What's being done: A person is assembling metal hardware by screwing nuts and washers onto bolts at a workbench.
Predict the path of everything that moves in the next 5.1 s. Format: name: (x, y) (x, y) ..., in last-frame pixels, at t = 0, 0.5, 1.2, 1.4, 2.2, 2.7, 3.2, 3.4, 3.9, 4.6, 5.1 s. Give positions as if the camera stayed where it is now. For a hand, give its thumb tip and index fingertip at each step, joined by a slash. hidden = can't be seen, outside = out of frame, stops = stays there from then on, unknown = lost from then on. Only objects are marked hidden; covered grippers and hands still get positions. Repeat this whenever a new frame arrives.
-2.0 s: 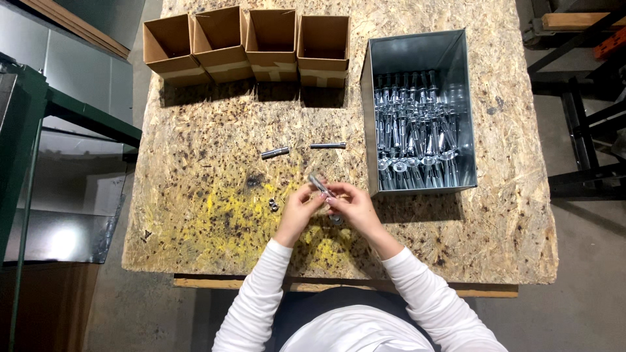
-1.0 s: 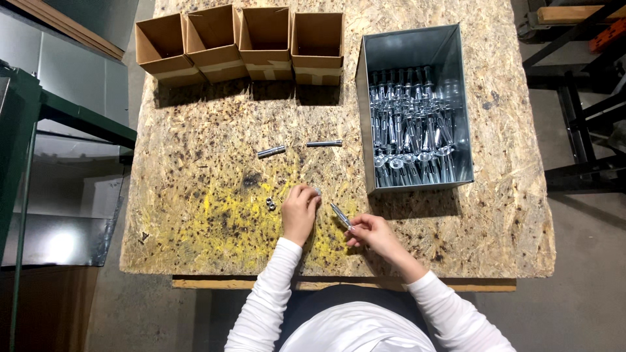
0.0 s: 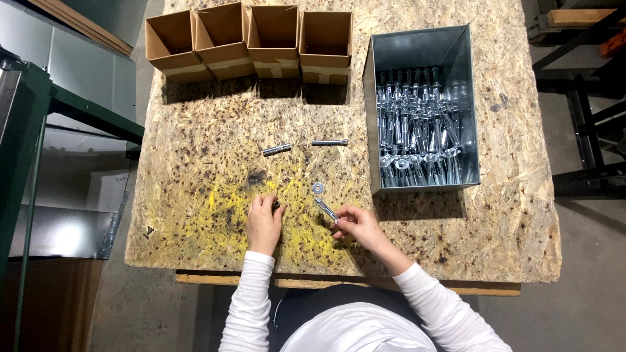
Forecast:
steel anchor bolt with sleeve: (328, 210) (325, 212) (333, 209) (329, 210) (339, 215) (341, 213) (345, 222) (356, 233) (458, 158) hidden hidden
small hex nut: (277, 205) (296, 200) (319, 204) (317, 203) (327, 209) (329, 205) hidden hidden hidden hidden hidden
left hand: (283, 210)/(276, 201) (299, 204)/(299, 200) (317, 207)/(321, 201) (314, 201)/(318, 188) (325, 207)/(324, 205) (325, 204)/(328, 199) (336, 213)/(339, 214) (343, 215)/(345, 214) (324, 210)/(331, 207) (283, 196)/(287, 192) (281, 168)/(275, 153)
right hand: (337, 223)/(334, 216) (338, 223)/(334, 215) (346, 217)/(341, 209) (340, 219)/(335, 211) (353, 222)/(347, 215) (356, 221)/(350, 214) (351, 234)/(345, 219) (353, 236)/(345, 222) (455, 154)/(472, 131) (441, 160)/(445, 145) (337, 158)/(335, 140)

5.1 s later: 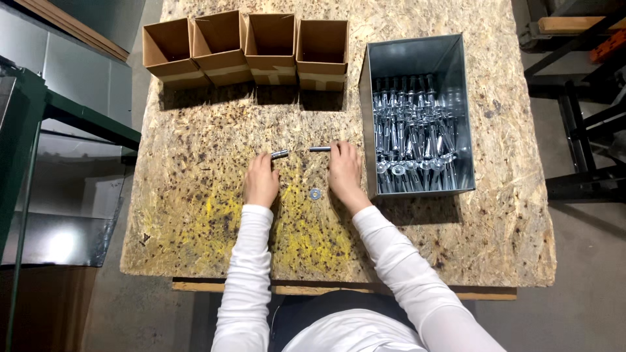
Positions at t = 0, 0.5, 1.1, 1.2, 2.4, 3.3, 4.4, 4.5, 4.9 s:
steel threaded bolt: (326, 149) (316, 170) (317, 191) (321, 192) (326, 212) (326, 217) (330, 213) stops
steel tube sleeve: (276, 155) (281, 155) (298, 177) (316, 187) (326, 212) (326, 218) (331, 213) stops
flat steel washer: (315, 194) (315, 194) (315, 194) (315, 194) (320, 201) hidden (323, 205) stops
small hex nut: (272, 201) (272, 201) (272, 201) (272, 201) (272, 201) (310, 209) (321, 203) stops
left hand: (278, 173)/(272, 157) (285, 162)/(279, 160) (303, 181)/(293, 166) (318, 189)/(313, 177) (318, 207)/(316, 203) (315, 214)/(313, 210) (319, 200)/(325, 195) stops
right hand: (333, 162)/(331, 145) (325, 182)/(326, 180) (329, 202)/(326, 199) (325, 206)/(325, 196) (331, 224)/(327, 218) (340, 228)/(333, 218) stops

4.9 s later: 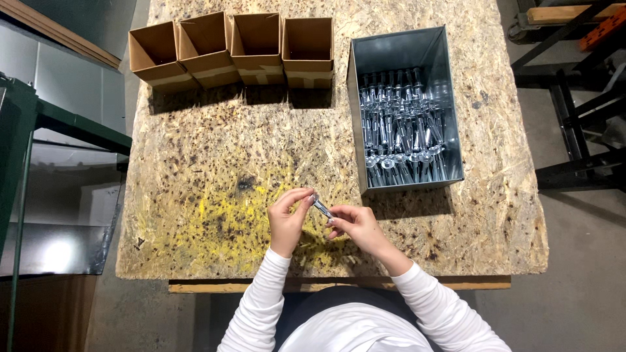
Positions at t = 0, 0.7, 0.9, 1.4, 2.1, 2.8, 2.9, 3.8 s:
steel threaded bolt: (324, 209) (319, 216) (318, 216) (316, 213) (321, 208) (339, 207) (349, 206) (395, 186)
steel tube sleeve: (324, 209) (319, 216) (318, 216) (316, 213) (321, 208) (339, 207) (349, 206) (395, 186)
left hand: (311, 198)/(313, 191) (307, 199)/(312, 196) (305, 198)/(312, 196) (300, 196)/(301, 182) (315, 194)/(313, 188) (331, 196)/(331, 190) (339, 196)/(343, 190) (389, 173)/(394, 158)
right hand: (331, 222)/(325, 212) (328, 228)/(318, 220) (325, 230)/(316, 221) (324, 226)/(315, 216) (329, 220)/(322, 210) (350, 220)/(343, 210) (361, 219)/(354, 208) (407, 200)/(402, 188)

